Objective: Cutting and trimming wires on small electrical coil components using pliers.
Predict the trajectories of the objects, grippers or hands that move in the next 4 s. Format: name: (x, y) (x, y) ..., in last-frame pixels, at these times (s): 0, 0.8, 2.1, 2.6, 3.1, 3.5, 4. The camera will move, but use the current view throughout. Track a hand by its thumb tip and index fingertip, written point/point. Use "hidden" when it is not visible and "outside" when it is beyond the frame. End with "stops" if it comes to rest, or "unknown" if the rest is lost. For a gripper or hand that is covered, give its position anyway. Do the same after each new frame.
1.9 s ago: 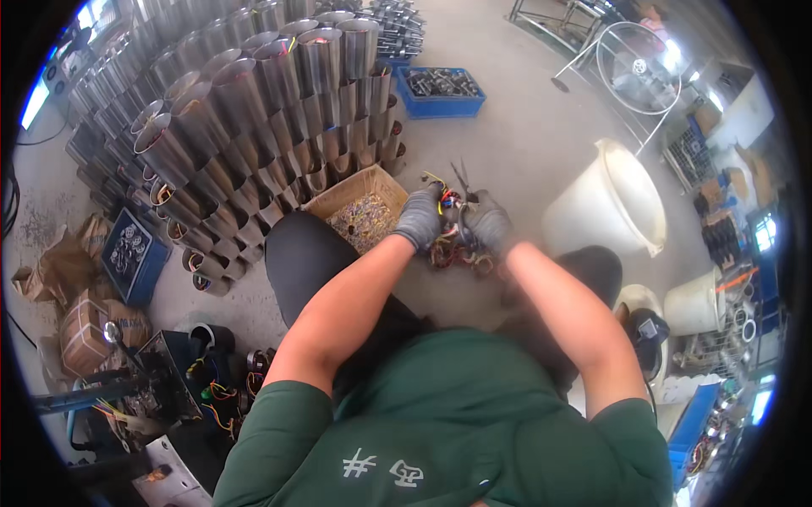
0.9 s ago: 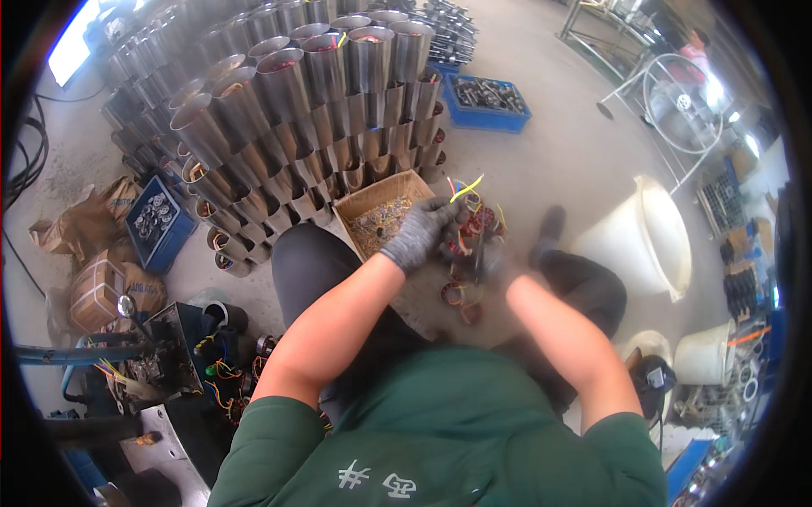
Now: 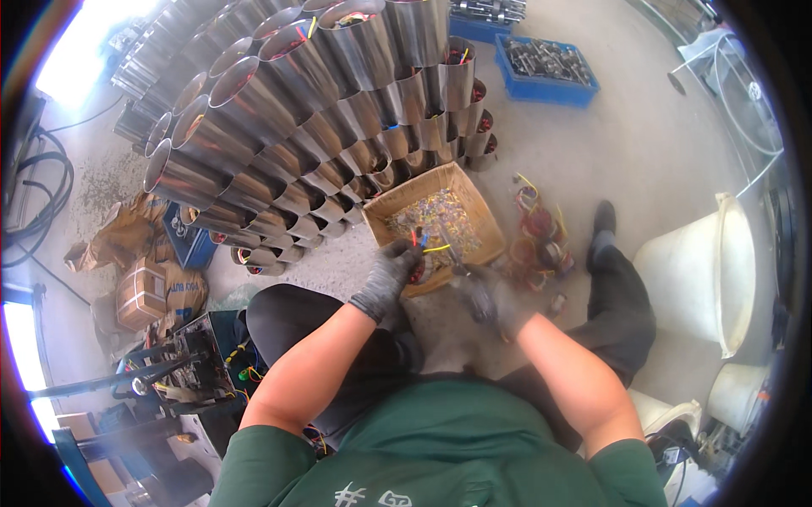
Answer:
metal cutting shears: (462, 270) (463, 278) (544, 305) (636, 238) (548, 259) (470, 245) (444, 202)
wired stator coil: (414, 266) (426, 278) (290, 396) hidden hidden hidden hidden
wired stator coil: hidden hidden hidden hidden (540, 217) (434, 238) (392, 220)
left hand: (418, 247)/(421, 256) (432, 259)/(434, 258) (277, 371)/(278, 368) (332, 434)/(329, 426) (252, 297)/(252, 283) (418, 228)/(440, 187) (375, 200)/(383, 182)
right hand: (459, 280)/(457, 276) (454, 282)/(453, 276) (558, 284)/(563, 288) (558, 289)/(553, 290) (567, 228)/(558, 221) (466, 229)/(448, 236) (427, 206)/(419, 218)

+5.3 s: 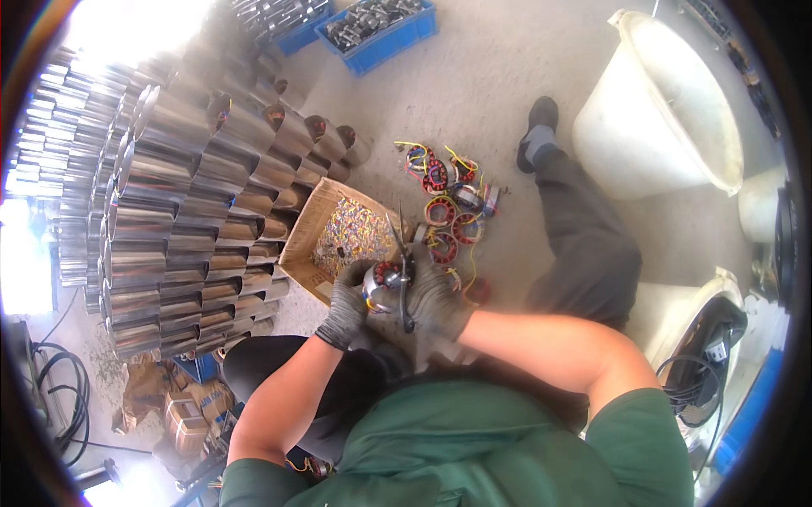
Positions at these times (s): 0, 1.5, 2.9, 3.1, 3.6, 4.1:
metal cutting shears: (405, 260) (422, 256) (365, 269) (370, 268) (369, 270) (433, 232)
wired stator coil: (386, 286) (416, 259) (348, 281) (351, 275) (351, 279) (326, 286)
left hand: (375, 278)/(377, 266) (396, 275)/(397, 261) (344, 268)/(348, 267) (329, 260)/(336, 258) (338, 257)/(343, 256) (296, 261)/(301, 258)
right hand: (375, 288)/(394, 261) (412, 238)/(409, 248) (362, 281)/(362, 275) (370, 278)/(368, 275) (363, 263)/(365, 278) (409, 231)/(411, 225)

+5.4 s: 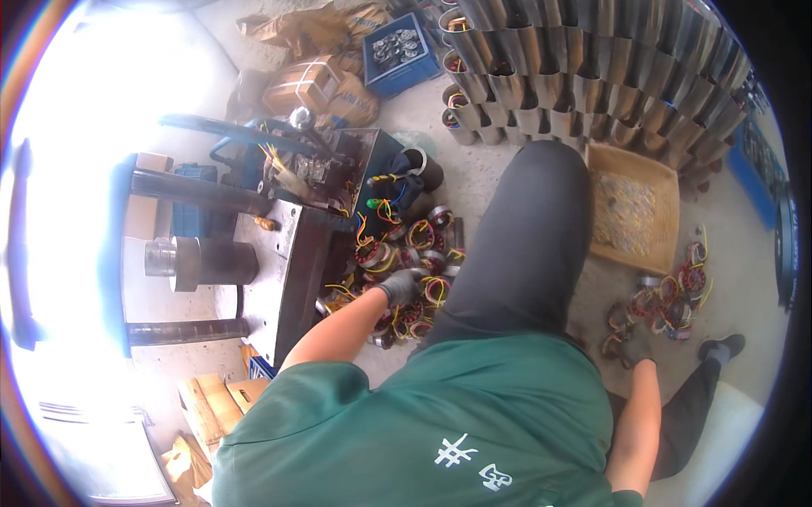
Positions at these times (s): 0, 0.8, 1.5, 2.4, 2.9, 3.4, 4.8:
metal cutting shears: (628, 340) (720, 283) (688, 255) (689, 257) (674, 251) (673, 249) (666, 280)
wired stator coil: hidden (676, 288) (659, 233) (661, 218) (662, 234) (661, 233) (646, 244)
left hand: (415, 288)/(422, 278) (665, 242)/(686, 223) (653, 234)/(661, 230) (652, 197)/(658, 185) (666, 228)/(671, 219) (665, 231)/(670, 226) (651, 223)/(650, 227)
right hand: (617, 334)/(624, 322) (701, 298)/(711, 275) (697, 248)/(696, 242) (701, 235)/(680, 225) (675, 232)/(659, 242) (661, 236)/(664, 245) (662, 270)/(661, 256)

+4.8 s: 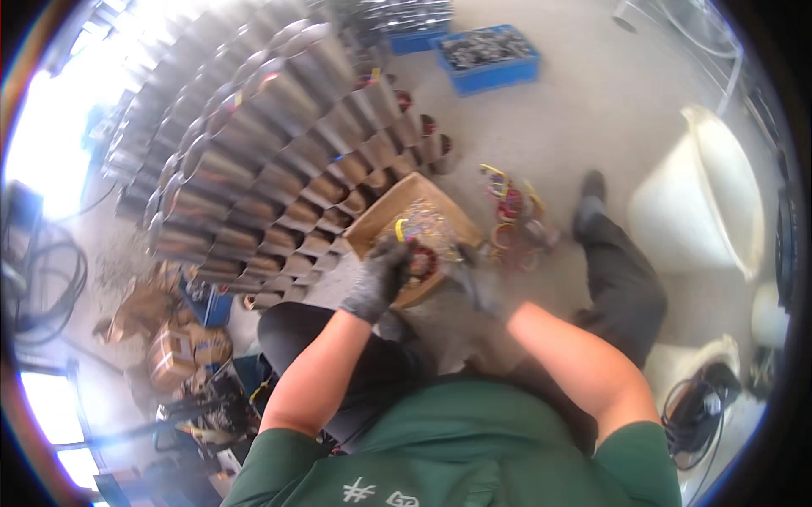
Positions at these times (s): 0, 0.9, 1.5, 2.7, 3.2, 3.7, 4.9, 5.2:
metal cutting shears: (462, 257) (440, 267) (431, 262) (533, 224) hidden hidden (466, 205) (435, 235)
wired stator coil: (417, 262) (406, 265) (413, 276) (298, 244) (299, 390) hidden hidden hidden
left hand: (404, 248)/(408, 250) (389, 243)/(393, 240) (399, 248)/(406, 249) (260, 256)/(259, 244) (267, 364)/(268, 361) (307, 393)/(303, 389) (391, 236)/(405, 232) (424, 226)/(437, 226)
right hand: (444, 262)/(444, 248) (440, 260)/(436, 264) (427, 265)/(424, 267) (532, 218)/(536, 219) (506, 276)/(507, 260) (510, 285)/(508, 269) (443, 225)/(459, 212) (432, 240)/(433, 238)

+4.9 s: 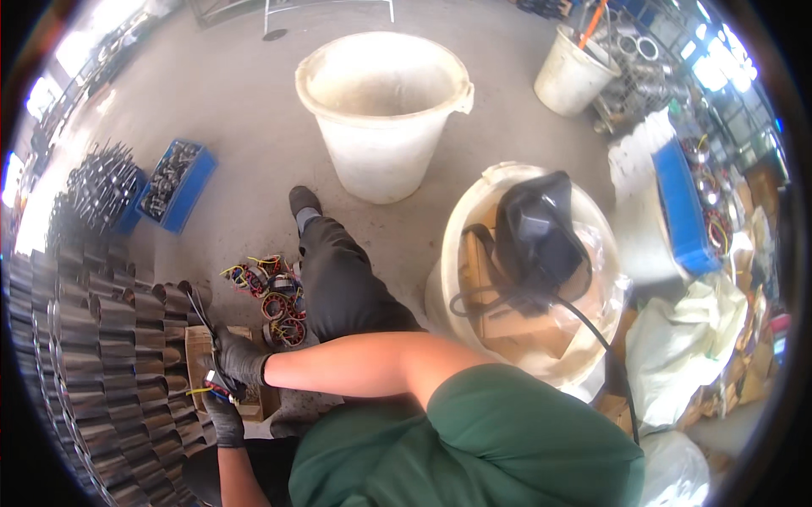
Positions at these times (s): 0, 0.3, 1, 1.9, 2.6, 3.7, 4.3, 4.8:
metal cutting shears: (208, 330) (221, 360) (231, 326) (211, 379) (218, 373) (228, 387) (230, 378) (231, 381)
wired stator coil: (221, 384) (217, 387) (232, 388) (244, 408) (239, 398) (221, 404) stops
left hand: (209, 384)/(216, 371) (211, 362)/(221, 353) (211, 392)/(202, 377) (244, 397)/(236, 386) (232, 393)/(239, 394) (209, 394)/(208, 391) (209, 391)/(217, 391) (211, 392)/(215, 393)
right hand: (206, 357)/(212, 337) (221, 367)/(225, 362) (223, 338)/(229, 342) (224, 386)/(217, 378) (225, 377)/(225, 376) (234, 398)/(236, 393) stops

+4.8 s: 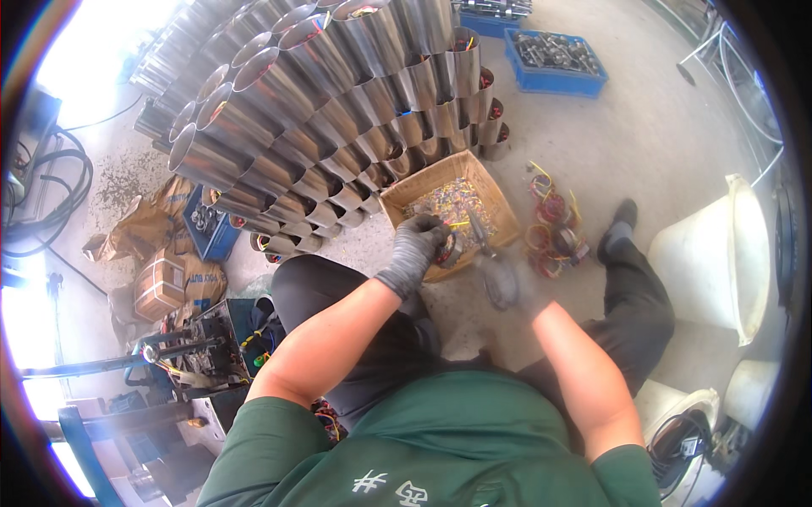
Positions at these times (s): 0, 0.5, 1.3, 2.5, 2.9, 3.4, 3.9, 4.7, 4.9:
metal cutting shears: (486, 250) (472, 258) (581, 258) hidden (579, 226) (587, 210) (559, 252) (554, 223) (594, 215)
wired stator coil: (447, 250) (443, 251) (316, 185) hidden hidden hidden hidden hidden hidden
wired stator coil: hidden hidden hidden hidden (549, 241) (551, 251) (521, 256) (535, 244) (563, 227)
left hand: (450, 226)/(449, 230) (457, 237)/(452, 237) (254, 212)/(261, 210) (283, 336)/(271, 330) (304, 225)/(301, 207) (533, 257)/(535, 223) (507, 246)/(509, 238) (496, 233)/(499, 219) (434, 178)/(440, 178)
right hand: (476, 261)/(474, 257) (465, 273)/(474, 250) (571, 246)/(582, 249) (605, 238)/(611, 242) (581, 229)/(585, 224) (576, 235)/(579, 210) (547, 227)/(542, 232) (557, 227)/(539, 228) (595, 219)/(581, 213)

